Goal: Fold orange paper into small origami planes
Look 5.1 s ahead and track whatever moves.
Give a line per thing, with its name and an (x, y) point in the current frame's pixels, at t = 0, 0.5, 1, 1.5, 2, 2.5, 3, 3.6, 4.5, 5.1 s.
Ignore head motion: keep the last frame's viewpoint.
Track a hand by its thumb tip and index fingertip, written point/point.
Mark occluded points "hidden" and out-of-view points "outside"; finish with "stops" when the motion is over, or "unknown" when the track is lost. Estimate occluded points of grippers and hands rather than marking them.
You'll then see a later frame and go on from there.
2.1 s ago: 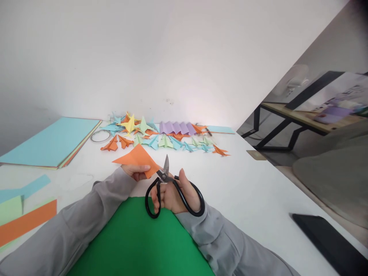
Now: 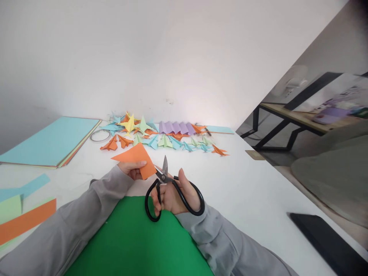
short orange paper strip: (146, 163) (149, 166) (147, 164) (149, 167) stops
left hand: (148, 162)/(151, 163) (151, 166)/(152, 163) (150, 165)/(152, 164) (149, 163)/(154, 165) (149, 161)/(155, 166) (150, 164)/(156, 170) (148, 162)/(154, 166) (149, 164)/(155, 171) (150, 163)/(154, 167) (148, 160)/(151, 162)
right hand: (177, 166)/(149, 170) (176, 166)/(158, 191) (180, 163)/(151, 173) (177, 164)/(151, 184) (175, 165)/(157, 193) (176, 165)/(157, 198) (180, 162)/(154, 178) (179, 163)/(157, 190) (179, 163)/(155, 185) (176, 164)/(151, 172)

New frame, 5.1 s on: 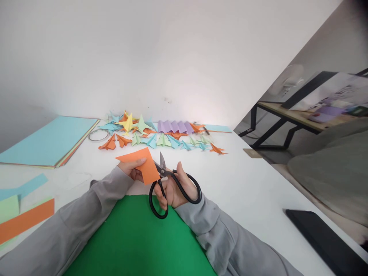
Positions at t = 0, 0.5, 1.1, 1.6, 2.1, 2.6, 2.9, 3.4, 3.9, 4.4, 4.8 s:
orange origami paper square: (136, 156) (138, 160) (139, 159) (138, 158) (139, 159) (139, 158) (141, 160) (141, 161) stops
short orange paper strip: (149, 167) (151, 172) (151, 173) (151, 170) (153, 173) (153, 171) (155, 174) (154, 175) (154, 174) (155, 176) (155, 177)
right hand: (175, 163)/(150, 171) (173, 164)/(151, 184) (174, 164)/(149, 169) (176, 164)/(151, 166) (177, 163)/(152, 162) stops

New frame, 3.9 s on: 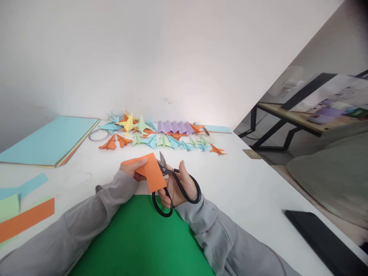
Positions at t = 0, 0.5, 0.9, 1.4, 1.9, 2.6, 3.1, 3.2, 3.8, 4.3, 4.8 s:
black-handled scissors: (169, 179) (169, 178) (170, 179) (170, 178) (182, 167) (215, 177) (220, 180) stops
orange origami paper square: (140, 160) (142, 162) (142, 162) (142, 163) (140, 165) (141, 167) (149, 167) (154, 166) (160, 163) (158, 163) (154, 167)
short orange paper strip: (154, 174) (155, 176) (155, 177) (154, 178) (154, 175) (152, 179) (152, 184) (152, 183) (95, 182) (90, 184) (85, 187)
left hand: (148, 159)/(149, 160) (149, 161)/(148, 160) (150, 161)/(149, 162) (150, 162)/(149, 162) (148, 160)/(146, 160) (152, 166)/(148, 160) (153, 169)/(151, 162) (155, 171)/(152, 163) (96, 167)/(102, 162) (117, 178)/(114, 176) (152, 155)/(145, 150)
right hand: (180, 162)/(153, 161) (179, 162)/(153, 160) (179, 162)/(153, 161) (181, 159)/(155, 160) (186, 157)/(175, 156) (215, 180)/(216, 172) (161, 172)/(160, 173) (163, 169)/(163, 172) (167, 167)/(167, 167) (167, 166)/(166, 167) (160, 176)/(161, 175)

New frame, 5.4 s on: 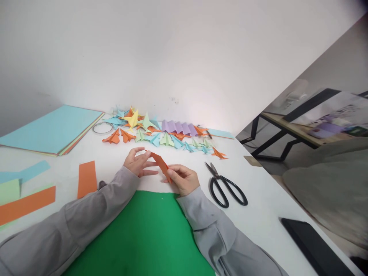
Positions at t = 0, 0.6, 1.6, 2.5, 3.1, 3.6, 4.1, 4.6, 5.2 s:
orange origami paper square: (161, 163) (160, 167) (161, 168) (158, 167) (156, 168) (159, 171) (161, 174) (159, 170) (158, 168)
left hand: (152, 151)/(144, 149) (158, 157)/(145, 149) (149, 174)/(158, 159) (155, 171)/(155, 167) (149, 172)/(148, 177) (143, 171)/(142, 174) (145, 176)/(143, 177) (141, 173)/(148, 173) (142, 174)/(143, 173)
right hand: (167, 170)/(166, 170) (161, 178)/(163, 175) (177, 175)/(170, 166) (167, 176)/(161, 172) (166, 177)/(166, 179) (169, 171)/(172, 172) (175, 179)/(171, 172) (176, 176)/(169, 171) (171, 167)/(174, 162)

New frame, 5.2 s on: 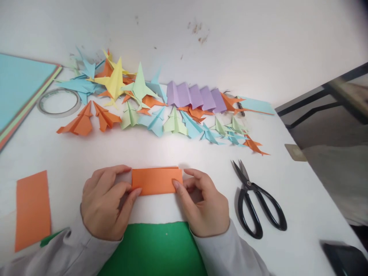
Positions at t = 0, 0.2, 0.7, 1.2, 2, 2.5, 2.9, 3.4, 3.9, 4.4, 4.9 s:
left hand: (130, 191)/(132, 190) (130, 191)/(132, 192) (129, 189)/(130, 194) (130, 190)/(128, 191) (158, 218)/(159, 194) (157, 217)/(159, 194) (157, 217)/(158, 194) (153, 215)/(159, 193) (139, 210)/(152, 193) (138, 208)/(151, 195) (142, 207)/(152, 194)
right hand: (178, 181)/(183, 169) (177, 180)/(181, 171) (178, 186)/(176, 179) (179, 190)/(172, 183) (179, 189)/(172, 181) (178, 188)/(172, 175) (178, 187)/(172, 175) (177, 189)/(171, 176) stops

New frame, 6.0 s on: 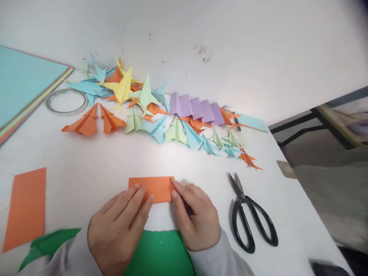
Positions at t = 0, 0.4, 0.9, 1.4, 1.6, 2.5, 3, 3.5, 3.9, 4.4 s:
left hand: (139, 217)/(152, 200) (142, 215)/(153, 199) (158, 241)/(151, 198) (155, 241)/(150, 195) (154, 237)/(150, 193) (153, 236)/(150, 194) (149, 236)/(150, 198) (129, 223)/(137, 205) (122, 218)/(130, 207) (129, 205)/(133, 197)
right hand: (176, 195)/(170, 179) (174, 196)/(169, 180) (166, 197)/(169, 183) (156, 195)/(166, 185) (156, 195)/(167, 183) (142, 224)/(153, 194) (141, 226)/(152, 194) (165, 210)/(163, 201) (173, 205)/(168, 198) (151, 196)/(149, 191)

